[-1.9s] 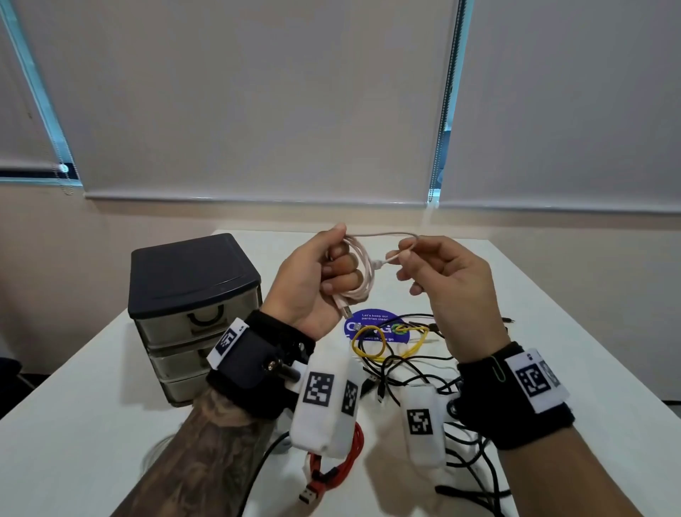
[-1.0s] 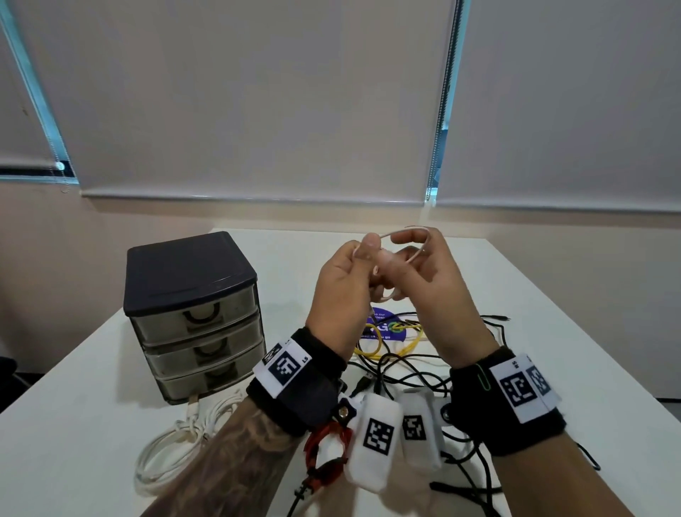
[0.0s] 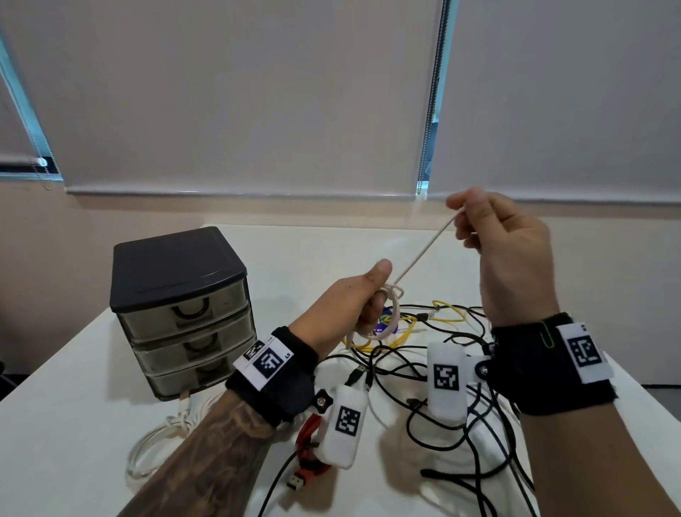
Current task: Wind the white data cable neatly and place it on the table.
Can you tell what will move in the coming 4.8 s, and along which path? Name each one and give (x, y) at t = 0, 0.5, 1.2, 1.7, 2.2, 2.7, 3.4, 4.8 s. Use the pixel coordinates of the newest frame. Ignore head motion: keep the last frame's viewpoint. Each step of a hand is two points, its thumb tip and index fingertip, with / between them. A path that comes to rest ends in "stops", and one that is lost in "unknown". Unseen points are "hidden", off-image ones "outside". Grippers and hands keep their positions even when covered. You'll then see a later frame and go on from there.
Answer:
white data cable: (387, 307) (361, 266) (369, 265) (380, 266) (374, 274) (380, 288) (367, 270) (353, 289)
left hand: (393, 264)/(380, 307) (347, 236)/(367, 249) (351, 231)/(370, 245) (389, 260)/(392, 252) (385, 257)/(377, 270) (379, 274)/(378, 285) (364, 251)/(368, 251) (335, 266)/(348, 265)
right hand: (474, 192)/(449, 202) (418, 258)/(414, 245) (371, 251)/(374, 223) (400, 225)/(399, 233) (390, 235)/(381, 246) (447, 204)/(445, 218) (393, 249)/(378, 255) (382, 285)/(360, 279)

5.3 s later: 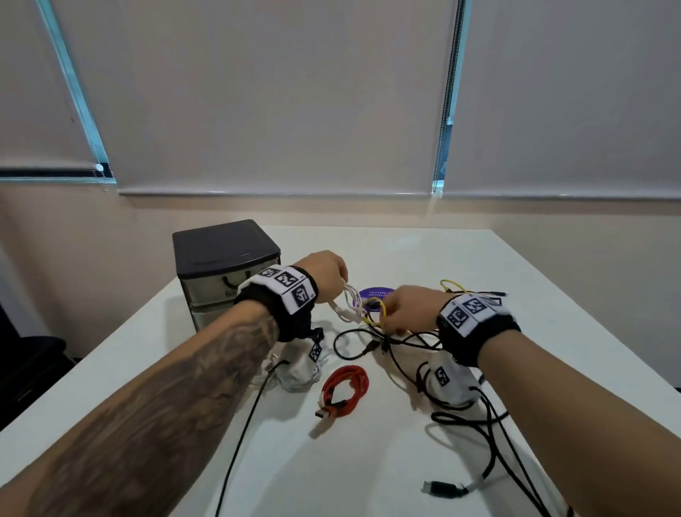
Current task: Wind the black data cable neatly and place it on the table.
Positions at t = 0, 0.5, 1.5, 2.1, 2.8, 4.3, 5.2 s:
white data cable: (349, 303) (340, 313) hidden hidden (326, 319) stops
black data cable: (372, 341) (384, 334) (390, 246) (437, 155) (417, 174) (361, 267) (329, 253)
yellow data cable: (376, 312) (375, 304) (394, 332) stops
left hand: (338, 275)/(346, 280) (334, 284)/(330, 293) (365, 197)/(364, 184) (410, 219)/(393, 204) (388, 243)/(383, 266) (364, 260)/(375, 265) (327, 234)/(338, 227)
right hand: (386, 323)/(392, 328) (373, 322)/(382, 324) (382, 299)/(381, 294) (438, 162)/(432, 205) (442, 199)/(485, 93) (363, 262)/(377, 280) (353, 290)/(355, 303)

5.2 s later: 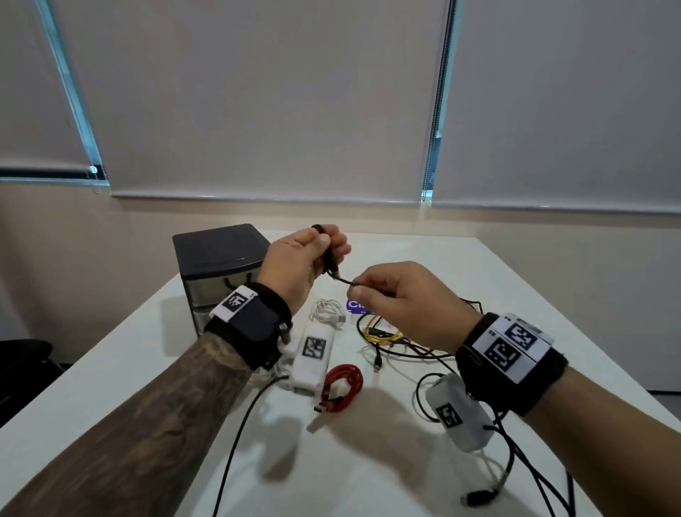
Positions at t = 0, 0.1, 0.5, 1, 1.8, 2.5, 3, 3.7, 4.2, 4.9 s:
black data cable: (329, 256) (346, 268) (366, 271) (337, 255) (334, 237) (366, 263) (330, 248) (340, 250) (362, 265) (335, 252)
left hand: (326, 239)/(337, 232) (349, 256)/(359, 256) (362, 260)/(387, 263) (334, 242)/(349, 239) (322, 216)/(340, 211) (362, 242)/(381, 251) (312, 222)/(331, 222) (329, 218)/(314, 242) (343, 240)/(359, 257) (318, 219)/(327, 226)
right hand: (352, 290)/(353, 302) (358, 273)/(357, 285) (390, 243)/(386, 248) (361, 286)/(360, 299) (355, 280)/(359, 296) (387, 241)/(380, 257) (354, 289)/(344, 302) (372, 278)/(350, 271) (380, 263)/(394, 286) (391, 273)/(373, 278)

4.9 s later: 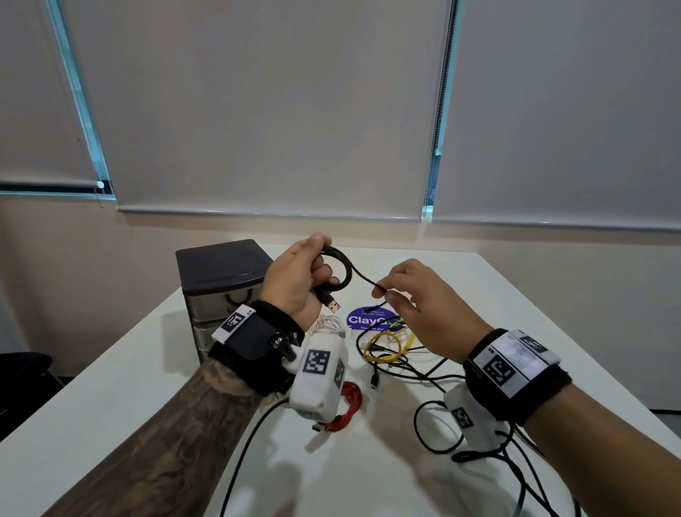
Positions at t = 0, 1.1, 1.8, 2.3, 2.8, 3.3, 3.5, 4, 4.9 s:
black data cable: (334, 270) (361, 297) (374, 310) (360, 306) (366, 324) (361, 301) (362, 302) (358, 297) (373, 315)
left hand: (318, 237)/(327, 244) (333, 266)/(349, 278) (395, 308)/(385, 300) (351, 270)/(347, 286) (366, 296)/(371, 314) (353, 277)/(364, 288) (353, 278)/(366, 288) (370, 289)/(372, 279) (370, 293)/(373, 299)
right hand: (390, 291)/(372, 295) (343, 335)/(359, 261) (379, 265)/(387, 276) (408, 243)/(403, 251) (439, 223)/(439, 228) (375, 289)/(372, 276) (343, 318)/(363, 267) (373, 261)/(382, 276) (414, 228)/(405, 249)

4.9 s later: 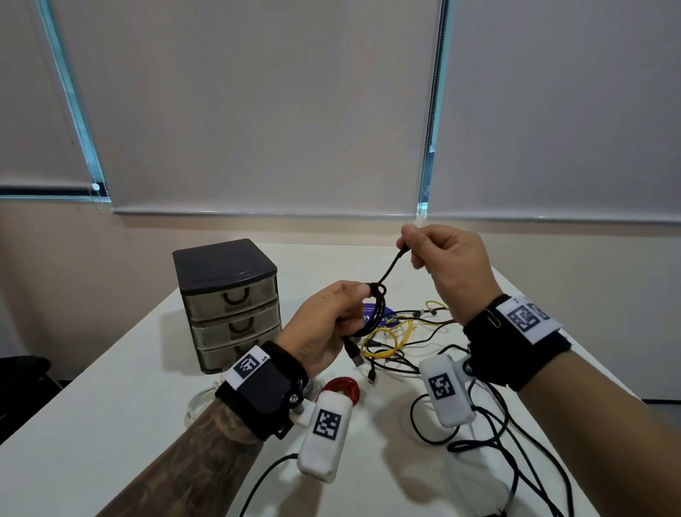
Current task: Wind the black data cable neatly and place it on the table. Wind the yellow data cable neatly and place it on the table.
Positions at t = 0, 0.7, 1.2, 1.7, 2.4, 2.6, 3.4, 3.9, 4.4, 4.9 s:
black data cable: (368, 309) (361, 295) (362, 299) (352, 299) (342, 337) (345, 345) (348, 340) stops
yellow data cable: (387, 337) (387, 337) (387, 337) (387, 337) (393, 312) (413, 282) (453, 203) (463, 231) (458, 213) (421, 254)
thin black cable: hidden hidden hidden hidden (412, 347) (406, 310) (409, 258) (421, 278) (425, 284) (432, 302)
left hand: (365, 289)/(368, 294) (357, 270)/(358, 281) (365, 286)/(380, 276) (349, 277)/(360, 278) (341, 320)/(339, 319) (346, 332)/(344, 326) (377, 288)/(373, 297) (393, 235)/(371, 211) (408, 289)/(407, 291) (395, 268)/(391, 271)
right hand: (407, 225)/(399, 245) (373, 283)/(362, 296) (369, 308)/(366, 307) (368, 290)/(360, 291) (393, 321)/(399, 330) (405, 274)/(406, 283) (481, 143)/(482, 157) (484, 141)/(477, 170) (486, 96)/(503, 136) (393, 257)/(406, 248)

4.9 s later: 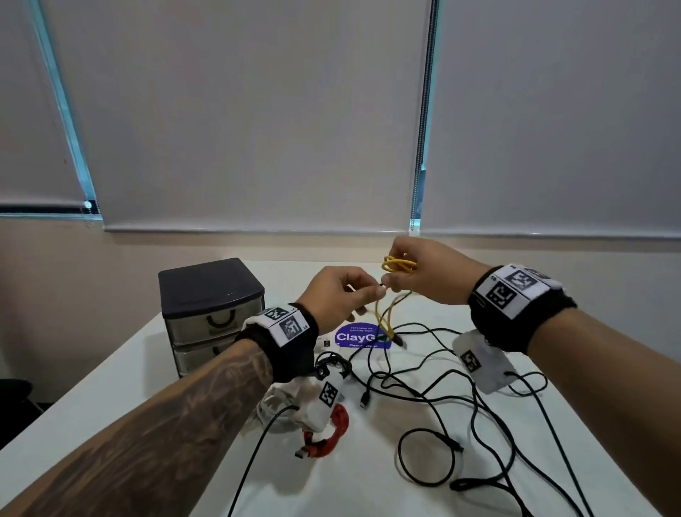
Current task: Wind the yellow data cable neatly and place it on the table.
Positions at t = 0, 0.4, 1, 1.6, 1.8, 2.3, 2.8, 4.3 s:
yellow data cable: (395, 286) (406, 271) (407, 318) (385, 368) (335, 305) (367, 295) (350, 288) (351, 309)
thin black cable: (413, 330) (382, 349) stops
left hand: (382, 289)/(378, 292) (371, 264)/(368, 269) (356, 291)/(367, 304) (333, 277)/(339, 274) (321, 268)/(330, 262) (358, 286)/(366, 305) (336, 292)/(334, 301) (345, 277)/(349, 292)
right hand: (380, 277)/(393, 269) (383, 238)/(402, 231) (399, 275)/(426, 228) (354, 298)/(338, 295) (342, 321)/(328, 312) (372, 300)/(359, 285) (363, 298)/(374, 303) (370, 298)/(367, 299)

